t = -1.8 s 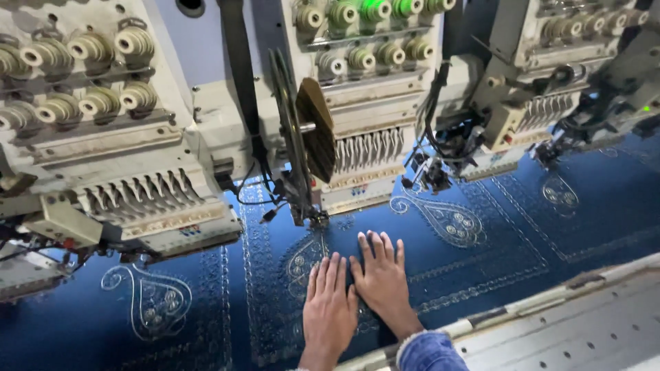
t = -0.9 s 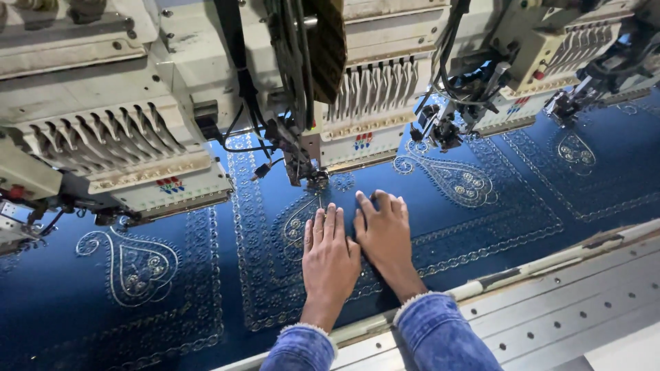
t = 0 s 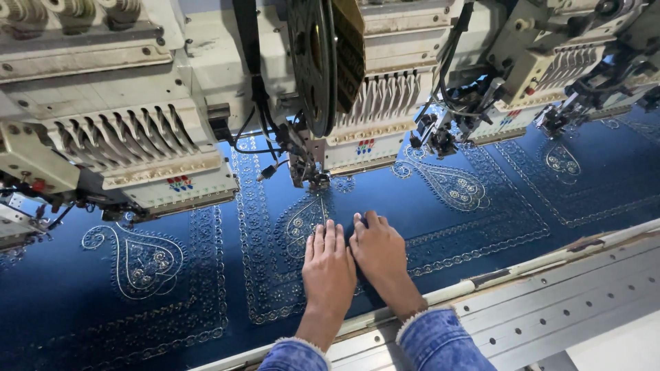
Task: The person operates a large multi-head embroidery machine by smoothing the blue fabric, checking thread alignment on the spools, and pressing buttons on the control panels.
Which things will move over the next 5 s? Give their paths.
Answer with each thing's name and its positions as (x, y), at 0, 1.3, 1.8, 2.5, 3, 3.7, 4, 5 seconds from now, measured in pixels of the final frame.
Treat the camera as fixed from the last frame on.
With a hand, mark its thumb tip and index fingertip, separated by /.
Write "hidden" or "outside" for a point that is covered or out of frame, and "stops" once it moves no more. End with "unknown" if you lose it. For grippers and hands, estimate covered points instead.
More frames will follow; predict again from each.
thin gold embroidery thread: hidden (372, 164) (373, 153) (362, 144) hidden hidden hidden hidden
left hand: (349, 249)/(339, 225) (353, 254)/(343, 228) (353, 253)/(342, 226) (351, 254)/(342, 227) (353, 251)/(344, 226) (364, 212)/(383, 207) (345, 218)/(362, 216) (372, 244)/(389, 251)
right hand: (355, 233)/(357, 216) (374, 165)/(369, 162) (381, 158)/(373, 151) (360, 146)/(365, 138) (387, 185)/(378, 186) outside outside (372, 172)/(379, 183)

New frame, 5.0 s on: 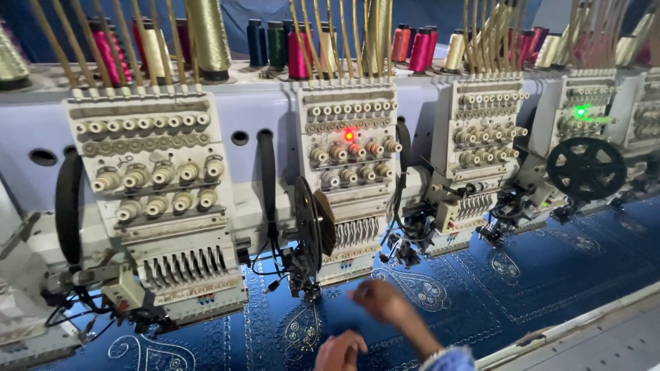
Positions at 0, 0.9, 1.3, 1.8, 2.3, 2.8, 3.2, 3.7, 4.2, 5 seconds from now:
thin gold embroidery thread: hidden (347, 324) (345, 293) (345, 291) (344, 285) (341, 286) (342, 285) (339, 288) (337, 295) (335, 297)
left hand: (351, 348)/(364, 353) (348, 322)/(351, 337) (341, 295)/(339, 304) (343, 293)/(347, 298) (336, 292)/(340, 296) (339, 288)/(344, 291) (339, 289)/(343, 291) (338, 286)/(340, 290) (336, 298)/(335, 301) (330, 303)/(331, 296)
right hand: (348, 292)/(354, 299) (350, 335)/(346, 335) (351, 290)/(353, 298) (350, 292)/(350, 292) (347, 282)/(348, 281) (343, 280)/(344, 279) (346, 279)/(346, 279) (340, 285)/(339, 283) (344, 297)/(341, 292) (342, 300)/(345, 299)

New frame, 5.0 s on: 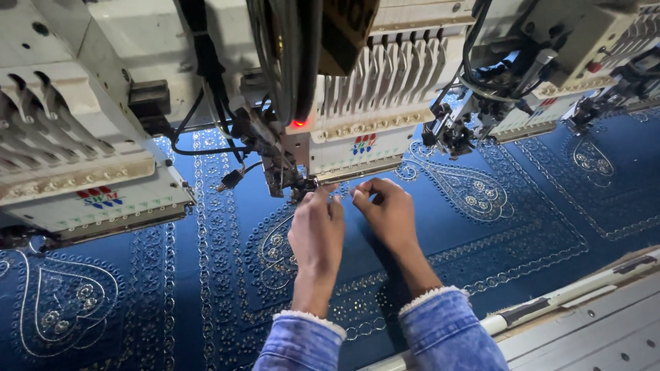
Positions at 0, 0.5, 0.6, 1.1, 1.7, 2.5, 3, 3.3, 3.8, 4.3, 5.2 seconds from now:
left hand: (334, 200)/(336, 188) (343, 213)/(340, 191) (344, 213)/(338, 191) (330, 210)/(329, 189) stops

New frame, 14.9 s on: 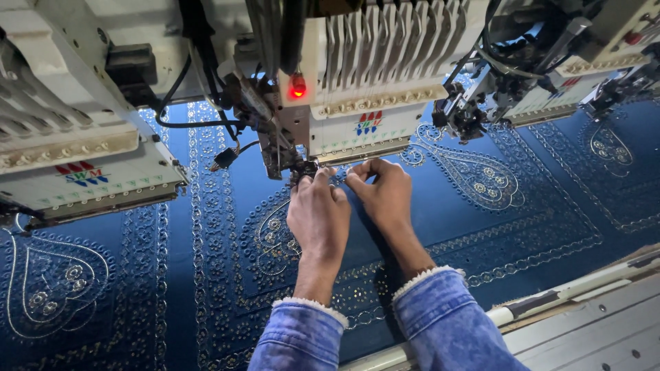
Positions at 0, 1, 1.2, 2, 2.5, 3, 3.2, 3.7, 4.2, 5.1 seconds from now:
thin gold embroidery thread: (340, 171) (340, 171) (339, 171) (340, 172) (339, 172) (338, 172) (344, 172) (349, 169) (360, 180) hidden
left hand: (328, 191)/(330, 170) (328, 191)/(329, 171) (329, 191)/(329, 171) (328, 191)/(329, 171) (328, 191)/(328, 172) (339, 195)/(333, 175) (345, 186)/(340, 187) (344, 176)/(342, 178) (345, 189)/(343, 191) (356, 198)/(360, 208)
right hand: (349, 176)/(353, 175) (349, 177)/(353, 174) (348, 179)/(353, 176) (349, 175)/(353, 174) (346, 174)/(352, 174) (346, 175)/(348, 171) (351, 174)/(352, 165) (356, 178)/(356, 166) (374, 180)/(367, 174) (384, 257)/(366, 262)

